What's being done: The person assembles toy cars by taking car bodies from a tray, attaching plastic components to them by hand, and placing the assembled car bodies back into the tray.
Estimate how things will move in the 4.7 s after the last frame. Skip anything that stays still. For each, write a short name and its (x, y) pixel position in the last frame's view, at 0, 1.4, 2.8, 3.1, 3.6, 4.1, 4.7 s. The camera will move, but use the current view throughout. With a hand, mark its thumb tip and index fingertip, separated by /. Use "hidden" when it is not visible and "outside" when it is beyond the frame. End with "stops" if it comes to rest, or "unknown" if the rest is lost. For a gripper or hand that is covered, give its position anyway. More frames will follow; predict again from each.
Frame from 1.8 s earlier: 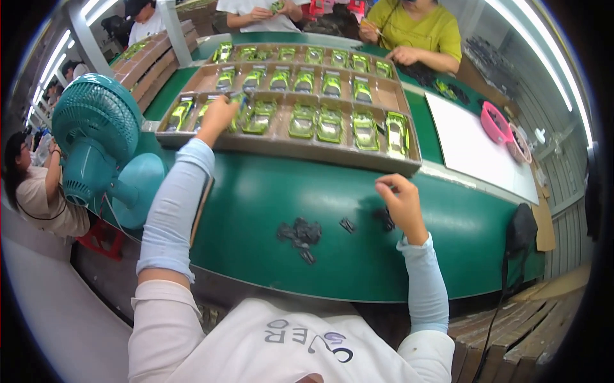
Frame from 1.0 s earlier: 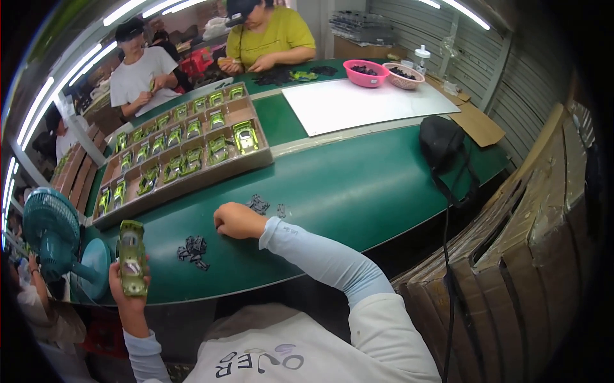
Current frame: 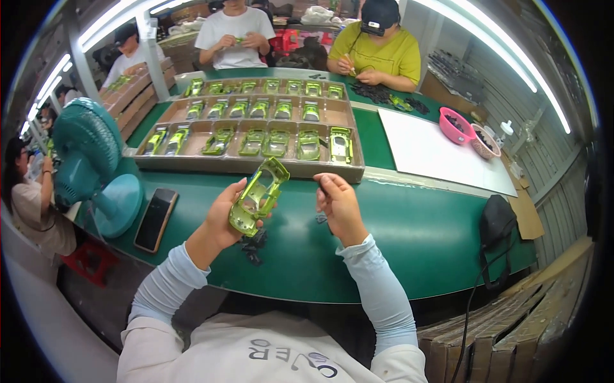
green toy car body: (258, 197) (272, 222) (294, 250) (297, 234) (303, 244) (309, 249) (296, 260)
small black plastic part: (320, 186) (287, 209) hidden (295, 218) (301, 221) (301, 220) (295, 228)
left hand: (241, 179)/(268, 188) (269, 197)/(291, 221) (285, 232)/(282, 230) (283, 224)/(278, 224) (287, 231)/(282, 225) (289, 234)/(286, 226) (283, 239)/(277, 237)
right hand: (323, 179)/(314, 178) (298, 211)/(296, 204) (301, 231)/(300, 226) (302, 219)/(299, 213) (305, 219)/(304, 211) (311, 222)/(314, 213) (295, 231)/(297, 223)

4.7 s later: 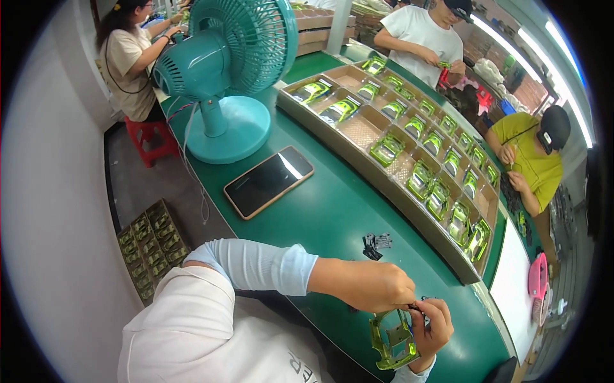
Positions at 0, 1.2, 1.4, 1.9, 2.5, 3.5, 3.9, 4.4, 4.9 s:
green toy car body: (394, 337) (390, 318) (383, 322) (386, 317) (391, 339) (416, 305) (400, 238) (419, 253) (418, 287)
small black plastic part: (414, 307) (406, 297) (401, 300) (404, 291) (408, 305) hidden hidden hidden hidden
small black plastic part: hidden hidden hidden hidden hidden hidden (430, 299) (452, 278) (419, 294)
left hand: (396, 309)/(392, 303) (397, 298)/(402, 293) (392, 298)/(397, 295) (406, 276)/(402, 285) (394, 308)/(401, 301) (399, 311)/(427, 269) (395, 200)/(412, 209) (408, 269)/(425, 229) (403, 312)/(435, 272)
right hand: (410, 308)/(419, 304) (409, 306)/(415, 296) (403, 308)/(407, 297) (405, 300)/(410, 291) (405, 309)/(415, 299) (434, 291)/(439, 284) (429, 302)/(432, 293) (454, 282)/(456, 277) (414, 310)/(420, 295)

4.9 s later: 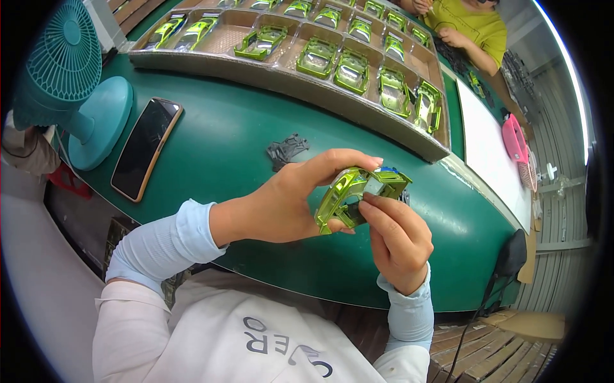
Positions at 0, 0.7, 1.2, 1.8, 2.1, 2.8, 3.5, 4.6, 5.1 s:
green toy car body: (357, 194) (353, 182) (362, 221) (340, 270) (341, 266) (355, 275) (335, 236) (341, 234) (356, 224)
small black plastic part: (367, 199) (367, 215) (363, 216) (357, 218) (355, 216) (346, 206) (337, 196) (341, 200) hidden
left hand: (350, 236)/(373, 165) (346, 233)/(360, 150) (338, 226)/(357, 199) (346, 226)/(354, 209) (336, 225)/(348, 213) (353, 233)/(350, 225) (334, 203)/(346, 191) (330, 205)/(338, 194) (343, 187)/(371, 216)
right hand: (372, 222)/(368, 203) (356, 222)/(359, 202) (349, 255)/(374, 171) (357, 229)/(364, 205) (359, 221)/(364, 207) (362, 225)/(374, 221) (369, 198)/(366, 178) (369, 198)/(368, 180) (389, 191)/(390, 171)

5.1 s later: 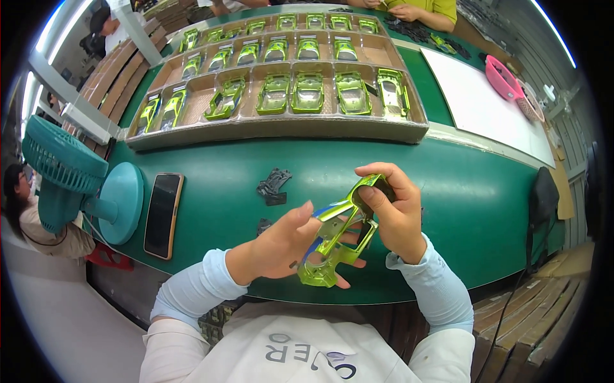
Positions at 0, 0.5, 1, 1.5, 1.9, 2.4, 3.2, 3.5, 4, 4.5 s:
green toy car body: (342, 230) (320, 181) (328, 208) (327, 206) (325, 206) (321, 203) (198, 70) (201, 90) (193, 107) (193, 107)
green toy car body: (174, 109) (174, 109) (174, 109) (174, 109) (174, 109) (174, 109) (174, 109) (174, 109) (179, 100) (211, 116)
left hand: (314, 203)/(360, 218) (326, 217)/(310, 170) (300, 184)/(326, 184) (307, 200)/(330, 188) (310, 197)/(329, 187) (307, 196)/(320, 189) (213, 90)/(207, 85) (214, 95)/(205, 98) (184, 100)/(174, 101) (198, 104)/(231, 99)
right hand: (364, 190)/(358, 172) (359, 203)/(352, 175) (368, 191)/(337, 184) (364, 187)/(334, 191) (365, 186)/(330, 188) (361, 188)/(329, 189) (363, 195)/(348, 183) (354, 202)/(343, 191) (318, 212)/(317, 201) (303, 184)/(309, 182)

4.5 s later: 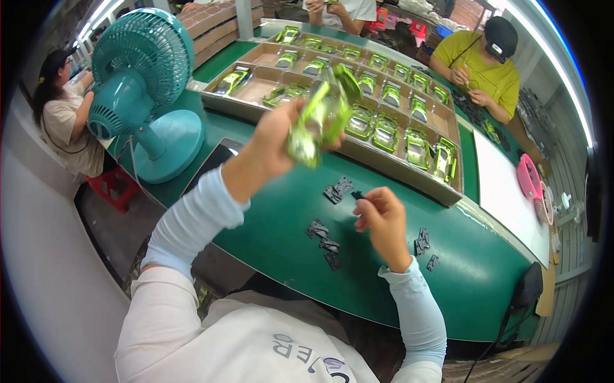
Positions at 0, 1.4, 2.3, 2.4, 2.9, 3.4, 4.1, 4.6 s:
green toy car body: (323, 115) (355, 241) (371, 254) (370, 247) (365, 257) (366, 244) (360, 259) (378, 260)
small black plastic part: (358, 196) (366, 226) (372, 231) (372, 231) (375, 234) (389, 232) (383, 227) (379, 224)
left hand: (305, 98)/(334, 109) (366, 207)/(376, 243) (377, 234)/(375, 268) (374, 231)/(374, 262) (354, 234)/(348, 229) (354, 227)/(350, 224) (361, 228)/(353, 221) (372, 236)/(366, 226)
right hand: (358, 203)/(361, 203) (378, 234)/(377, 224) (372, 247)/(373, 230) (377, 240)/(373, 228) (374, 239)/(374, 231) (381, 232)/(380, 222) (375, 231)/(378, 209) (388, 222)/(389, 217)

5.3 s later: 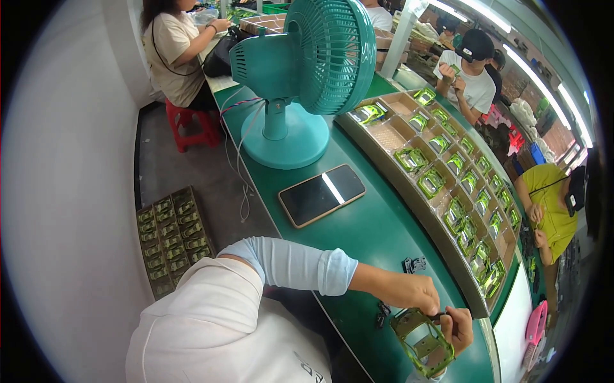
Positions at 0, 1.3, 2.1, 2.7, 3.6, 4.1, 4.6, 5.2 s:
green toy car body: (423, 342) (404, 343) (407, 324) (399, 339) (403, 330) (431, 292) (434, 276) (421, 297)
small black plastic part: (437, 316) (424, 308) (421, 306) (422, 306) (424, 305) hidden hidden hidden
small black plastic part: hidden hidden hidden hidden hidden hidden (438, 335) (427, 317)
left hand: (426, 319)/(425, 316) (413, 312)/(428, 307) (413, 302)/(427, 301) (409, 313)/(418, 304) (414, 312)/(428, 294) (440, 284)/(441, 282) (435, 272)/(439, 269) (409, 322)/(446, 288)
right hand: (443, 313)/(447, 310) (430, 313)/(438, 303) (449, 310)/(442, 301) (417, 318)/(429, 306) (426, 313)/(432, 306) (456, 318)/(460, 314) (436, 336)/(445, 330) (431, 322)/(440, 315)

